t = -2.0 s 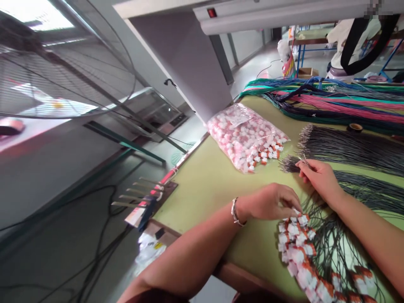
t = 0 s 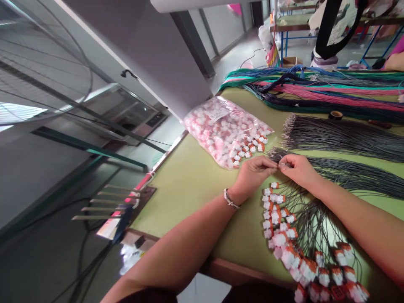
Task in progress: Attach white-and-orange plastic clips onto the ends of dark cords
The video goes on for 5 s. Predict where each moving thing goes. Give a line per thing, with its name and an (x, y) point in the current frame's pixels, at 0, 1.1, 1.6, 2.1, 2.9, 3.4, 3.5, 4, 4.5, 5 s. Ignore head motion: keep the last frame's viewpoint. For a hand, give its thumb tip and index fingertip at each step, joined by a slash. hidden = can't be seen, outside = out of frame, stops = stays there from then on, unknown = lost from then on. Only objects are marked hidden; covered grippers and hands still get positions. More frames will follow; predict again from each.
white-and-orange plastic clip: (275, 167) (272, 188) stops
white-and-orange plastic clip: hidden hidden hidden (270, 165) (274, 169) stops
dark cord: (281, 166) (282, 180) (282, 180) (282, 180) hidden hidden hidden hidden hidden hidden
dark cord: hidden (283, 154) (285, 159) (280, 164) stops
left hand: (277, 169)/(276, 170) (252, 155)/(255, 155) (256, 155)/(258, 149) (275, 169)/(273, 162) (277, 172)/(279, 169) (279, 172)/(277, 171) (279, 173)/(278, 171) (278, 169)/(276, 167) stops
right hand: (281, 168)/(281, 171) (284, 160)/(279, 159) (282, 162)/(284, 165) (282, 166)/(282, 169) (281, 168)/(282, 171) (282, 170)/(284, 171) (282, 170)/(284, 172) (283, 167)/(285, 170) stops

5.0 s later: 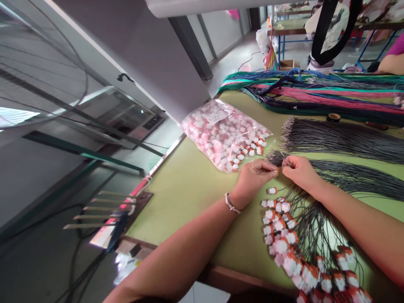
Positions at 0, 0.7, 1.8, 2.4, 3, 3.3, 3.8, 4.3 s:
white-and-orange plastic clip: (276, 172) (278, 172) (269, 185) (269, 185) (269, 185) (269, 185) hidden hidden
white-and-orange plastic clip: hidden hidden hidden (272, 168) (275, 169) (274, 168) (278, 180) (269, 187)
dark cord: (282, 168) (282, 168) (280, 184) hidden hidden hidden hidden hidden
dark cord: hidden hidden (282, 163) (278, 166) (280, 167) (281, 167) (286, 182) hidden
left hand: (279, 174)/(275, 172) (280, 175)/(277, 174) (261, 154)/(264, 153) (273, 168)/(273, 164) (276, 170)/(276, 167) (277, 170)/(273, 166) (283, 186)/(283, 185) (257, 155)/(256, 154)
right hand: (283, 169)/(285, 172) (282, 171)/(284, 172) (281, 165)/(283, 170) (282, 167)/(282, 172) (280, 168)/(281, 172) (282, 169)/(283, 170) (281, 165)/(283, 167) (280, 164)/(276, 161)

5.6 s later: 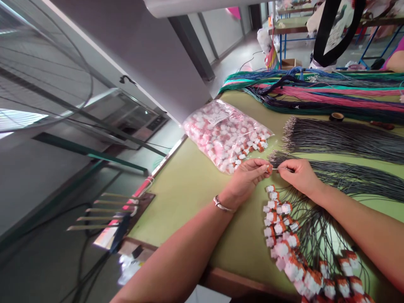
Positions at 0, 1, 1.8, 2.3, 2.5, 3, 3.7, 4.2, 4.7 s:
white-and-orange plastic clip: (269, 169) (274, 171) (275, 174) (274, 174) (273, 181) (269, 189) stops
white-and-orange plastic clip: hidden hidden hidden hidden hidden hidden (257, 160) (270, 170) (274, 171)
dark cord: (276, 169) (280, 170) (280, 172) (280, 172) (282, 181) hidden hidden hidden hidden
left hand: (270, 167)/(269, 166) (277, 172)/(273, 170) (278, 173)/(274, 172) (276, 173)/(273, 172) (279, 184)/(277, 184) (245, 160)/(248, 159) (255, 160)/(258, 156) (270, 172)/(271, 167) (272, 176)/(273, 181)
right hand: (281, 171)/(277, 176) (280, 173)/(282, 174) (280, 174)/(282, 175) (280, 174)/(280, 175) (283, 162)/(281, 165) (284, 167)/(276, 164) (280, 167)/(282, 173) (281, 169)/(282, 175) (281, 172)/(283, 178)

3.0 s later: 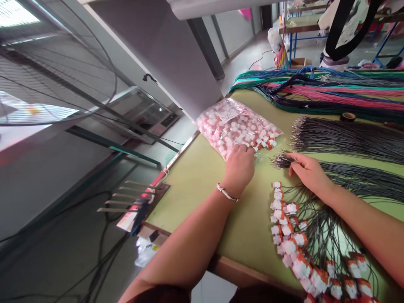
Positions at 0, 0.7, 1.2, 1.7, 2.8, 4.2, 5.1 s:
white-and-orange plastic clip: hidden (265, 156) (279, 167) (282, 168) (283, 168) (276, 189) (276, 189)
left hand: (254, 156)/(256, 156) (265, 157)/(267, 153) (279, 169)/(280, 164) (281, 173)/(281, 177) (284, 173)/(281, 176) (264, 163)/(267, 162) (280, 169)/(280, 167)
right hand: (292, 164)/(284, 161) (289, 164)/(290, 170) (289, 166)/(290, 173) (290, 169)/(291, 175) (290, 168)/(292, 170) (287, 166)/(285, 167) (290, 172)/(288, 176)

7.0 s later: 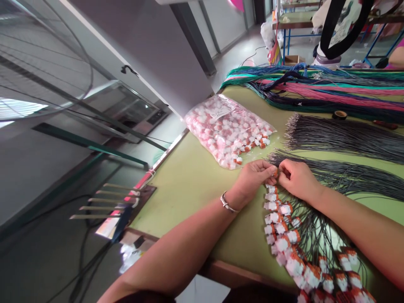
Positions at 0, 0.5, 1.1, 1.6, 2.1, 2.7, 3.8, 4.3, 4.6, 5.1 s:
white-and-orange plastic clip: (275, 175) (281, 203) hidden hidden hidden hidden hidden hidden hidden hidden
dark cord: (280, 173) (291, 205) hidden hidden hidden hidden hidden hidden hidden hidden
dark cord: hidden hidden hidden hidden hidden (284, 154) (276, 159) (276, 162) (276, 163) (278, 167)
left hand: (281, 167)/(274, 173) (283, 192)/(286, 200) (270, 159)/(270, 155) (280, 172)/(284, 166) (252, 147)/(251, 149) (248, 155)/(254, 151) (267, 156)/(267, 162) (268, 159)/(266, 160) (268, 161)/(265, 162) (273, 165)/(272, 161)
right hand: (279, 174)/(279, 175) (282, 166)/(279, 162) (277, 167)/(278, 164) (285, 155)/(284, 158) (277, 159)/(277, 158) (280, 159)/(283, 162) (276, 160)/(278, 166) (277, 163)/(284, 170) (278, 166)/(282, 172) (280, 169)/(277, 171)

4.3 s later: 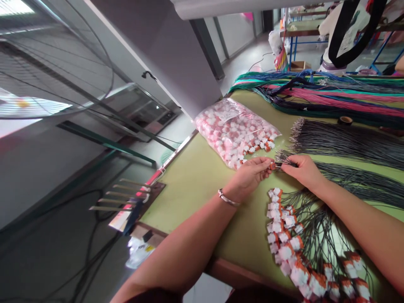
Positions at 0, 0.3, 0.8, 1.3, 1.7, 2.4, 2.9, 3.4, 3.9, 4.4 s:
white-and-orange plastic clip: (271, 166) (272, 167) (273, 167) (275, 166) (277, 165) (278, 165) (279, 165) (277, 168) (279, 167) (280, 166)
left hand: (273, 162)/(272, 163) (273, 163)/(270, 164) (278, 168)/(277, 164) (280, 163)/(275, 165) (282, 162)/(276, 165) (283, 167)/(276, 163) (285, 166)/(277, 164) (288, 166)/(279, 165) (283, 165)/(279, 165) (283, 166)/(281, 167)

